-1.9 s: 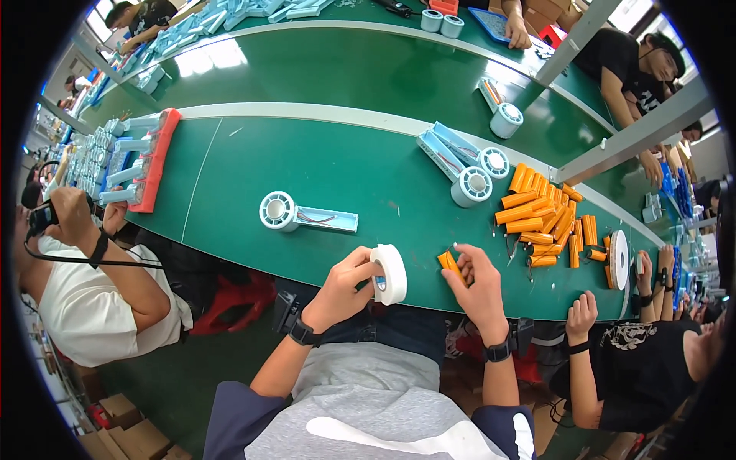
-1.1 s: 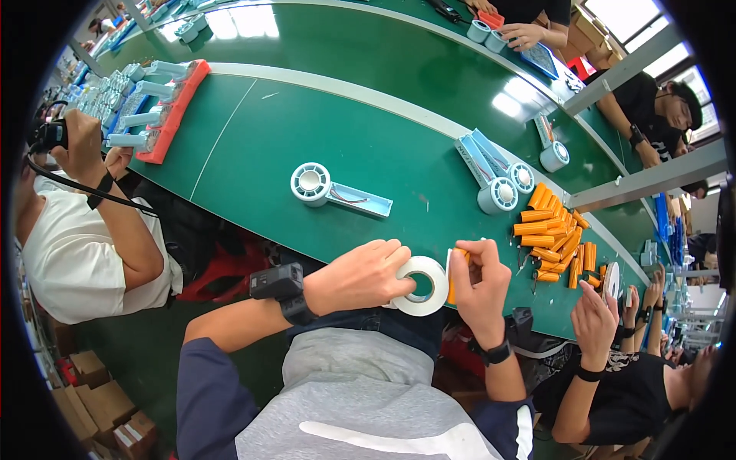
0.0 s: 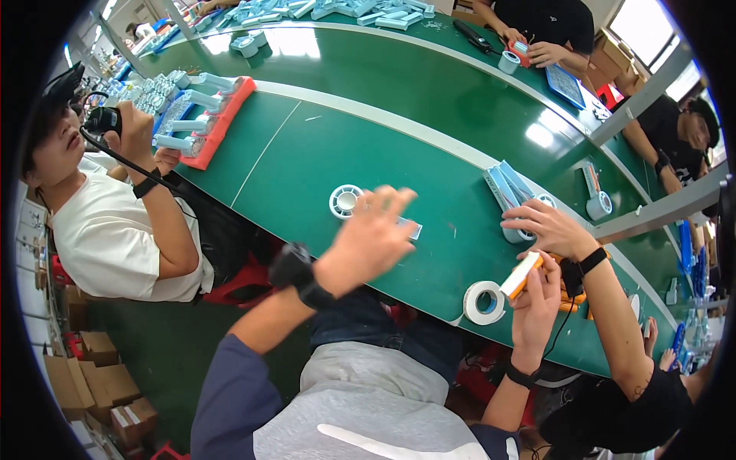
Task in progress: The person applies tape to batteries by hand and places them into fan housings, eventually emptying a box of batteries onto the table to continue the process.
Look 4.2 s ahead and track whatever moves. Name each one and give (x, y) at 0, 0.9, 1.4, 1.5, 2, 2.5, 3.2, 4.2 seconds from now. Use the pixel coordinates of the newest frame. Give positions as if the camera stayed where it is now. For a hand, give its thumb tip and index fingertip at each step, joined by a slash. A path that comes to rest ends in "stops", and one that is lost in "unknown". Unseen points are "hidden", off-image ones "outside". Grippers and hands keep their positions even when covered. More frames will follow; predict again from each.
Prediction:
orange battery: (522, 276) (445, 255) (447, 230) (447, 224) (448, 194) (600, 174) stops
light blue fan housing: (359, 208) (399, 247) (390, 239) (389, 241) (429, 187) (588, 177) stops
orange battery: hidden hidden hidden hidden hidden (557, 308) (556, 308) (529, 321)
left hand: (408, 248)/(408, 234) (402, 252)/(392, 247) (398, 245)/(393, 235) (397, 248)/(393, 233) (401, 208)/(403, 163) (459, 177)/(470, 154) (452, 295)/(471, 297) (447, 299)/(464, 294)
right hand: (536, 267)/(538, 250) (440, 260)/(446, 239) (415, 257)/(408, 240) (412, 261)/(404, 244) (517, 297)/(523, 282) (552, 318)/(561, 307) (550, 317)/(561, 306) (531, 312)/(533, 297)

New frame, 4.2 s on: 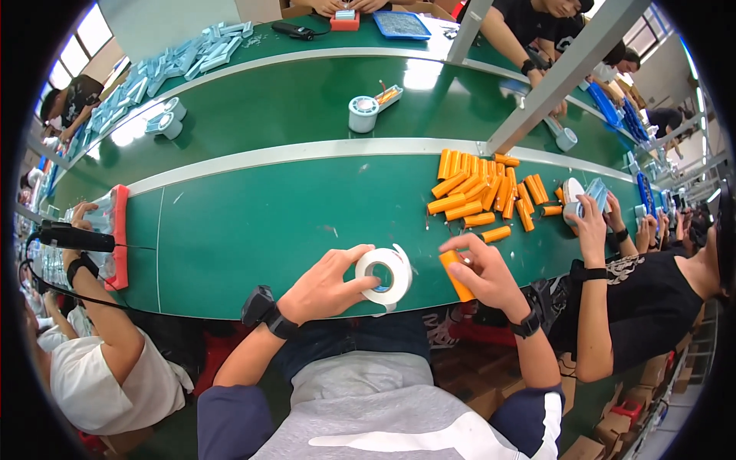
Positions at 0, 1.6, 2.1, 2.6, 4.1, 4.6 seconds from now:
white tape roll: (383, 276) (397, 243) stops
orange battery: (457, 275) (480, 280) (475, 282) (471, 279) (472, 274) (470, 273)
light blue fan housing: (164, 127) (164, 127) (164, 127) (164, 127) (316, 183) (318, 172)
light blue fan housing: (171, 110) (171, 110) (171, 110) (171, 110) (268, 160) (274, 158)
left hand: (368, 295)/(377, 284) (386, 184)/(379, 173) (251, 212)/(244, 196) (251, 111)/(227, 106) (310, 199)/(312, 174) (304, 182)/(301, 170)
right hand: (454, 265)/(449, 251) (489, 276)/(496, 270) (483, 277)/(492, 269) (475, 274)/(486, 266) (477, 265)/(488, 259) (474, 261)/(485, 255)

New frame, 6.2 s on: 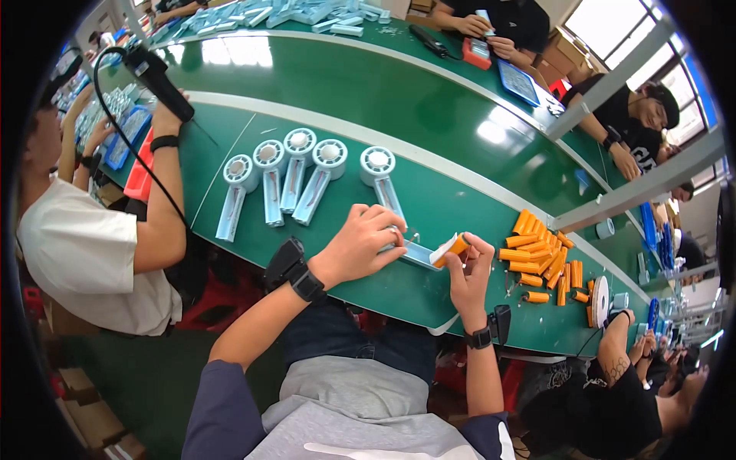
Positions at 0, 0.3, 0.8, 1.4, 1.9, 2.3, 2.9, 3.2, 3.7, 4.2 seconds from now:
white tape roll: (473, 264) (473, 264) (473, 264) (473, 264) (473, 264) (473, 264) (457, 245) (429, 248) (415, 201) (413, 248)
orange battery: (450, 250) (442, 248) (428, 247) (516, 231) (508, 136) (523, 139) stops
light blue fan housing: (411, 250) (394, 247) (411, 244) (462, 225) (479, 136) (494, 133) stops
orange battery: (536, 297) (536, 297) (536, 297) (536, 297) (529, 299) (523, 312) (483, 311) (463, 322) (514, 276) (494, 282)
left hand: (397, 256)/(391, 251) (403, 249)/(399, 245) (396, 251)/(409, 231) (385, 232)/(399, 210) (435, 143)/(435, 127) (441, 181)/(458, 163) (443, 274)/(448, 254) (423, 269)/(422, 249) (398, 273)/(401, 251) (401, 280)/(411, 259)
right hand: (454, 253)/(463, 237) (428, 261)/(424, 244) (434, 271)/(415, 249) (530, 311)/(533, 304) (520, 307)/(530, 291) (495, 341)/(507, 325) (470, 293)/(470, 292) (436, 312)/(443, 321) (506, 291)/(511, 278) (487, 276)/(498, 265)

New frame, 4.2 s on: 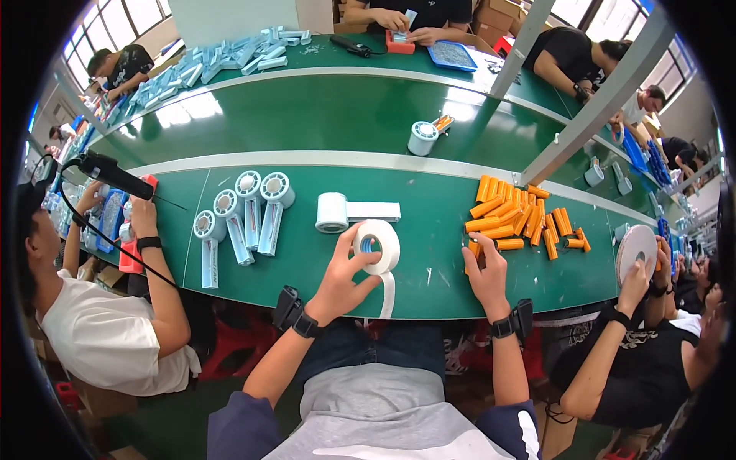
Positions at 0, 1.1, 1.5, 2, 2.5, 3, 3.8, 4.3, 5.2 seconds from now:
white tape roll: (376, 246) (373, 263) (393, 261) (372, 260) (383, 275) (432, 266) stops
light blue fan housing: (352, 212) (352, 212) (352, 212) (352, 212) (352, 212) (352, 212) (365, 205) (353, 179) (365, 224)
orange battery: (473, 255) (461, 261) (461, 262) (440, 265) (409, 268) (521, 179) (469, 281) (459, 281) (465, 279)
left hand: (376, 279)/(377, 257) (370, 293)/(375, 274) (395, 295)/(394, 275) (376, 292)/(378, 274) (367, 293)/(381, 280) (424, 293)/(430, 279) (357, 219)/(360, 203) (341, 206)/(351, 186) (353, 231)/(349, 223)
right hand: (466, 251)/(473, 236) (473, 266)/(475, 254) (456, 262)/(463, 237) (424, 242)/(421, 228) (405, 261)/(395, 244) (536, 160)/(531, 152) (473, 268)/(473, 260) (456, 269)/(461, 260) (468, 270)/(472, 259)

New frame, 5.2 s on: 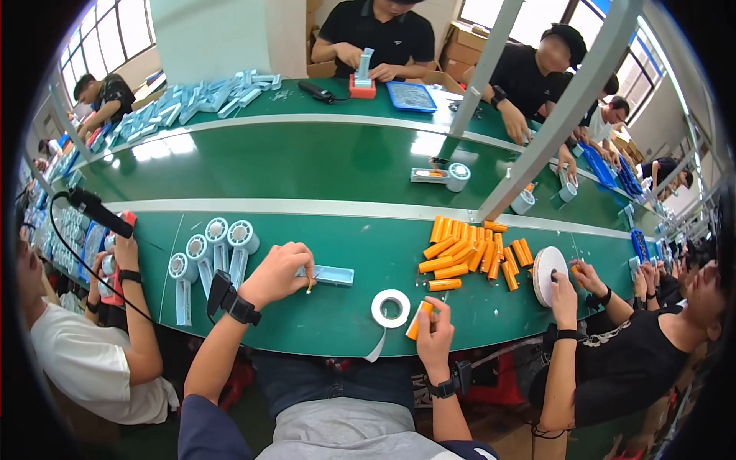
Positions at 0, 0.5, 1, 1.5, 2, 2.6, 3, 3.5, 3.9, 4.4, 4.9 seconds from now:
light blue fan housing: (319, 274) (302, 286) (296, 288) (302, 279) (310, 286) (311, 282) (295, 279) (308, 283) (333, 262) (358, 200) (393, 174)
orange battery: (419, 320) (425, 304) (330, 280) (318, 279) hidden hidden hidden (332, 284) (352, 257) (376, 189) (409, 168)
left hand: (310, 280)/(306, 273) (307, 285)/(299, 282) (314, 282)/(304, 281) (306, 281)/(300, 279) (305, 281)/(297, 281) (318, 280)/(310, 279) (316, 278)/(307, 278) (325, 285)/(319, 279) (307, 296)/(300, 285) (295, 245)/(301, 230) (341, 239)/(351, 223)
right hand: (422, 311)/(427, 300) (434, 301)/(441, 285) (348, 288)/(343, 267) (329, 301)/(322, 290) (327, 299)/(326, 293) (358, 299)/(352, 291) (332, 297)/(331, 287) (354, 312)/(339, 294) (329, 315)/(320, 290) (455, 320)/(454, 311) (419, 328)/(426, 335)

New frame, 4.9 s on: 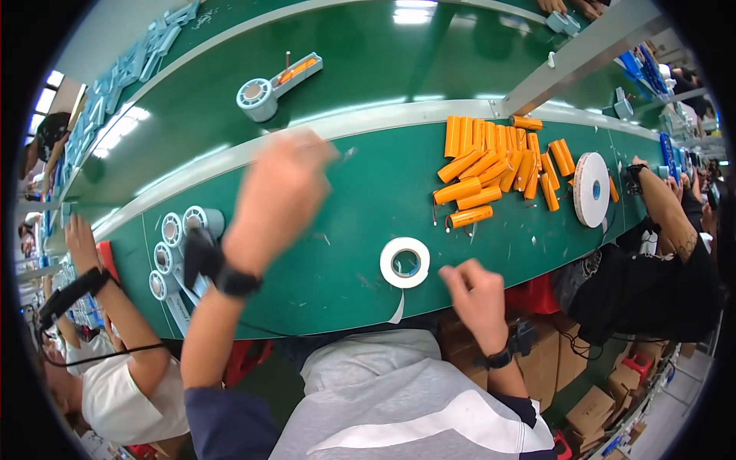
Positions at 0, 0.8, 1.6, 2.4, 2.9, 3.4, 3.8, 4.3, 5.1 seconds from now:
white tape roll: (405, 262) (329, 228) (335, 246) (380, 275) (371, 253) (393, 248) (393, 248) (393, 248) hidden
orange battery: (470, 216) (462, 214) (458, 255) (409, 272) (468, 197) (469, 232) (474, 257) (419, 245) hidden
light blue fan housing: (202, 227) (202, 227) (202, 227) (202, 227) (202, 227) (202, 227) (235, 224) (321, 265) hidden
left hand: (318, 181)/(326, 157) (339, 254)/(328, 240) (338, 272)/(334, 258) (372, 298)/(378, 282) (374, 278)/(381, 265) (204, 277)/(213, 261) (231, 235)/(230, 225) (321, 257)/(309, 257) (317, 245)/(308, 249)
right hand: (444, 272)/(453, 277) (455, 225)/(464, 212) (449, 243)/(453, 225) (392, 253)/(390, 243) (504, 175)/(486, 162) (489, 208)/(475, 198) (489, 228)/(476, 219) (432, 230)/(427, 209) (343, 254)/(329, 244)

